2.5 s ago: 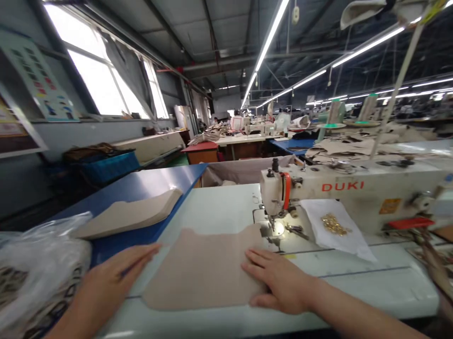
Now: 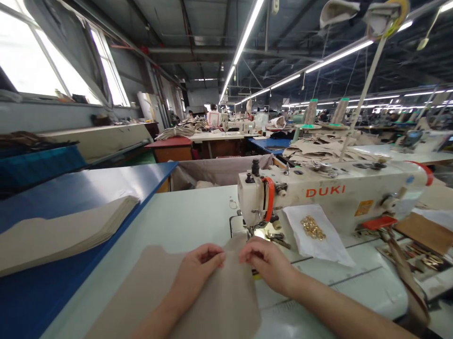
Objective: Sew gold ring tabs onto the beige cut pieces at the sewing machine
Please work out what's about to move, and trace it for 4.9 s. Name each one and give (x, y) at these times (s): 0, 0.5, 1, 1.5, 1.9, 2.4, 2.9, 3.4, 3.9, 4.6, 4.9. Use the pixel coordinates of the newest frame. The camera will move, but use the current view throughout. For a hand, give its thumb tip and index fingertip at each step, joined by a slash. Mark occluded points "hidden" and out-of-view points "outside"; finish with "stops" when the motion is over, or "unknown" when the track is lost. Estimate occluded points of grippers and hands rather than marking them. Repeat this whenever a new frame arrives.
small gold ring: hidden (241, 257) (242, 262) (242, 263) (243, 270) (233, 263) (234, 262) (230, 268) (233, 264) stops
narrow beige fabric tab: (228, 250) (234, 255) (235, 261) (237, 262) (238, 266) (237, 260) (231, 261) (230, 264) (235, 260) stops
left hand: (225, 255)/(224, 258) (229, 256)/(230, 260) (231, 259)/(232, 262) (234, 263)/(233, 264) (238, 269)/(236, 272) (237, 263)/(230, 265) (238, 259)/(236, 260) (231, 267)/(230, 271) (235, 265)/(228, 268) (231, 267)/(226, 268) (231, 268)/(232, 263)
right hand: (249, 258)/(241, 262) (243, 255)/(238, 256) (243, 261)/(237, 254) (244, 262)/(237, 259) (243, 270)/(241, 261) (239, 258)/(237, 258) (235, 258)/(238, 259) (233, 276)/(234, 268) (237, 260)/(239, 267) (238, 265)/(237, 267) (242, 264)/(239, 271)

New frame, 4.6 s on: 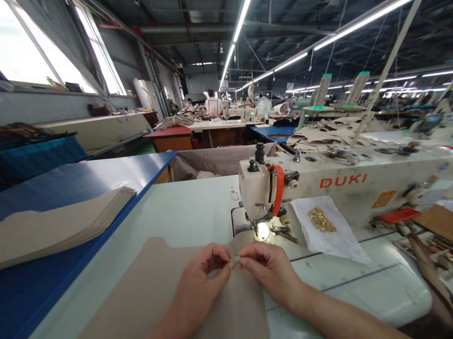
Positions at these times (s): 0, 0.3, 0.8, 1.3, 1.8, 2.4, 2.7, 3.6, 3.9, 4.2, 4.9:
beige cut fabric piece: (170, 296) (170, 296) (177, 316) (187, 317) (200, 320) (205, 305) (204, 295) (208, 284) (204, 289) (201, 294) (200, 292)
small gold ring: (233, 263) (237, 261) (260, 250) (246, 252) hidden hidden hidden hidden hidden hidden hidden
narrow beige fabric tab: (236, 260) (239, 259) (267, 248) (252, 251) (254, 248) hidden hidden hidden hidden hidden hidden
left hand: (233, 265)/(228, 266) (232, 265)/(233, 260) (241, 285)/(241, 251) (243, 286)/(242, 251) (252, 250)/(255, 259) (252, 250)/(256, 257) (253, 250)/(256, 256) (255, 248)/(258, 253) stops
right hand: (241, 263)/(239, 265) (245, 261)/(242, 269) (267, 248)/(273, 252) (252, 255)/(256, 256) (254, 249)/(257, 251) (270, 292)/(268, 289) (259, 277)/(260, 280) (260, 277)/(259, 280) (260, 270)/(258, 270) (259, 272)/(260, 273) (258, 269)/(257, 265)

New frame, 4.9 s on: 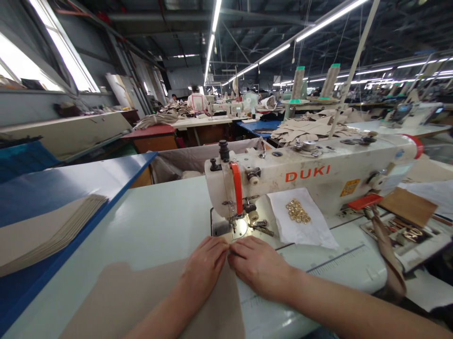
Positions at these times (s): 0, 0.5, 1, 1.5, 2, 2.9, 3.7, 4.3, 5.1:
beige cut fabric piece: (159, 301) (158, 303) (177, 273) (180, 270) (175, 279) (168, 288) (182, 273) (177, 273) (77, 319)
left hand: (227, 248)/(232, 251) (225, 247)/(232, 249) (232, 230)/(238, 233) (232, 228)/(237, 231) (232, 229)/(238, 233) (231, 237)/(237, 235) (232, 233)/(237, 231) (230, 234)/(235, 231) outside/(119, 297)
right hand: (232, 267)/(232, 263) (234, 265)/(234, 262) (238, 248)/(237, 245) (239, 245)/(236, 243) (238, 248)/(236, 244) (240, 251)/(238, 247) (238, 245)/(237, 242) (237, 248)/(237, 246) (237, 254)/(238, 262)

